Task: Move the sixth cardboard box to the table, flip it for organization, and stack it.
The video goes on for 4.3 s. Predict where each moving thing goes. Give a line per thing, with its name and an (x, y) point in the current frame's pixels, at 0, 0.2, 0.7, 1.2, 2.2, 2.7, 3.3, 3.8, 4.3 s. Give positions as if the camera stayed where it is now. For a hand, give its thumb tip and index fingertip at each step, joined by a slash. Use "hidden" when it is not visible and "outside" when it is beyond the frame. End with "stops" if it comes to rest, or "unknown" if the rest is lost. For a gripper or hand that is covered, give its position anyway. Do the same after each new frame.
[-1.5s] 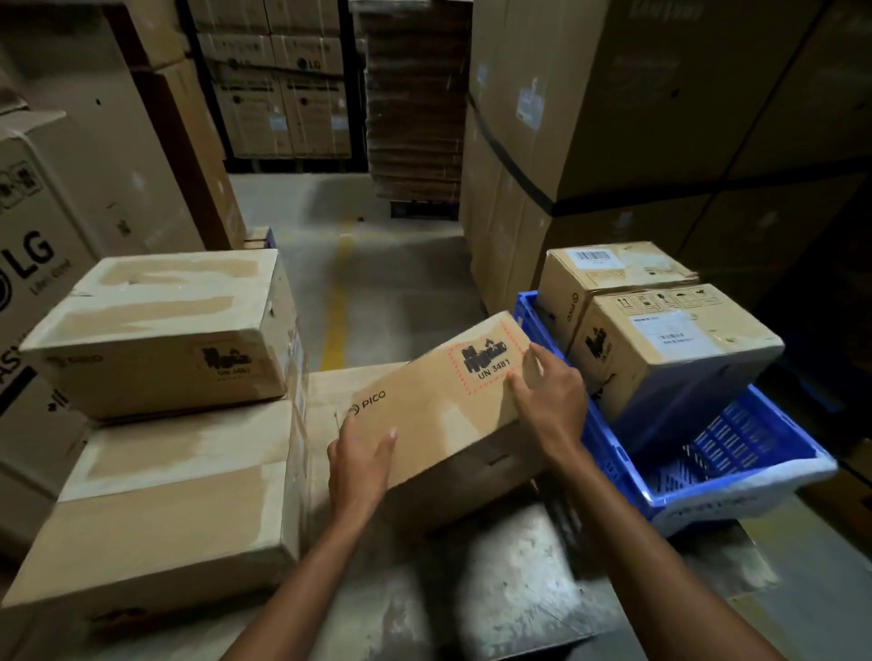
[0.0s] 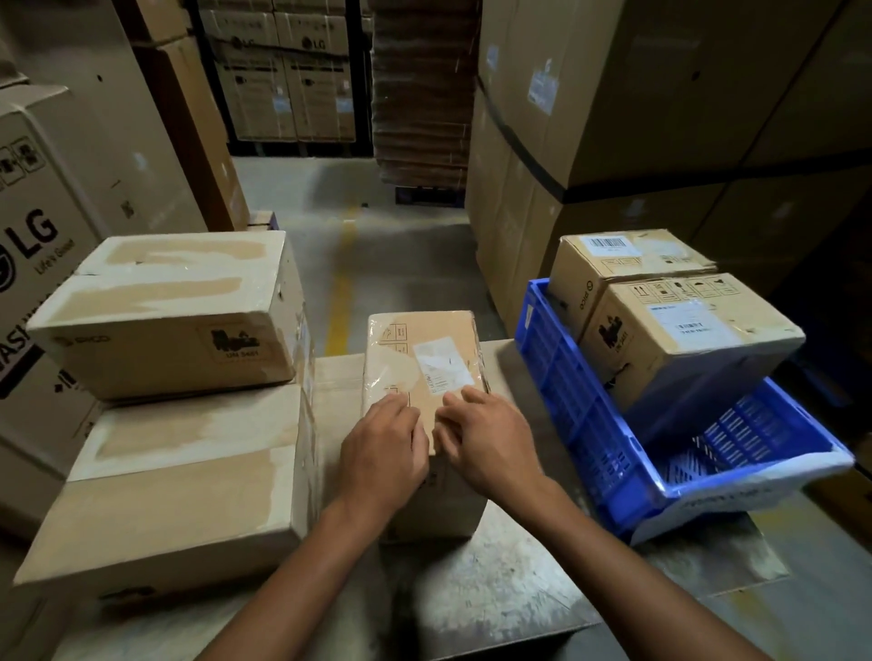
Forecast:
brown PICO cardboard box: (425, 416) (427, 421) (430, 425) (429, 421) (436, 468) (428, 447) stops
left hand: (413, 429)/(416, 422) (417, 392)/(418, 390) (411, 367)/(412, 372) (395, 351)/(367, 319) (352, 436)/(389, 448) (354, 370)/(403, 394) (362, 405)/(375, 409) (428, 469)/(425, 452) (419, 393)/(419, 377)
right hand: (439, 418)/(442, 420) (427, 390)/(432, 396) (419, 353)/(428, 349) (442, 343)/(477, 314) (508, 438)/(475, 459) (504, 390)/(451, 417) (503, 399)/(475, 410) (441, 455)/(439, 439) (423, 405)/(427, 390)

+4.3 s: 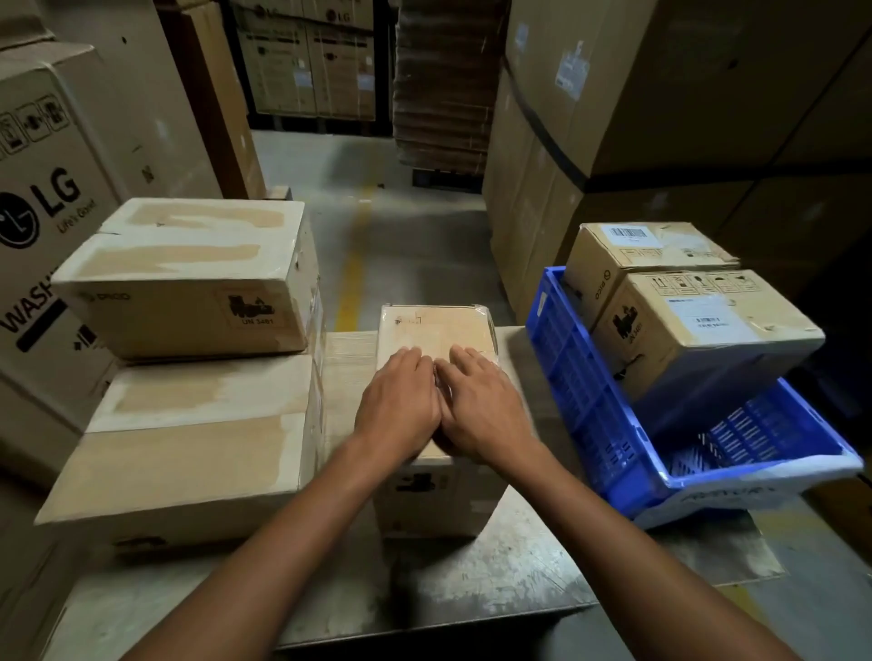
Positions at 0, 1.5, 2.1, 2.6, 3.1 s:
brown PICO cardboard box: (439, 416) (510, 416) (458, 362) (154, 412) (128, 391)
left hand: (430, 367)/(431, 353) (445, 394)/(422, 407) (343, 326)/(325, 303) outside outside
right hand: (434, 380)/(438, 367) (535, 373)/(565, 344) (577, 327)/(552, 320) (298, 360)/(279, 348) (256, 360)/(239, 352)

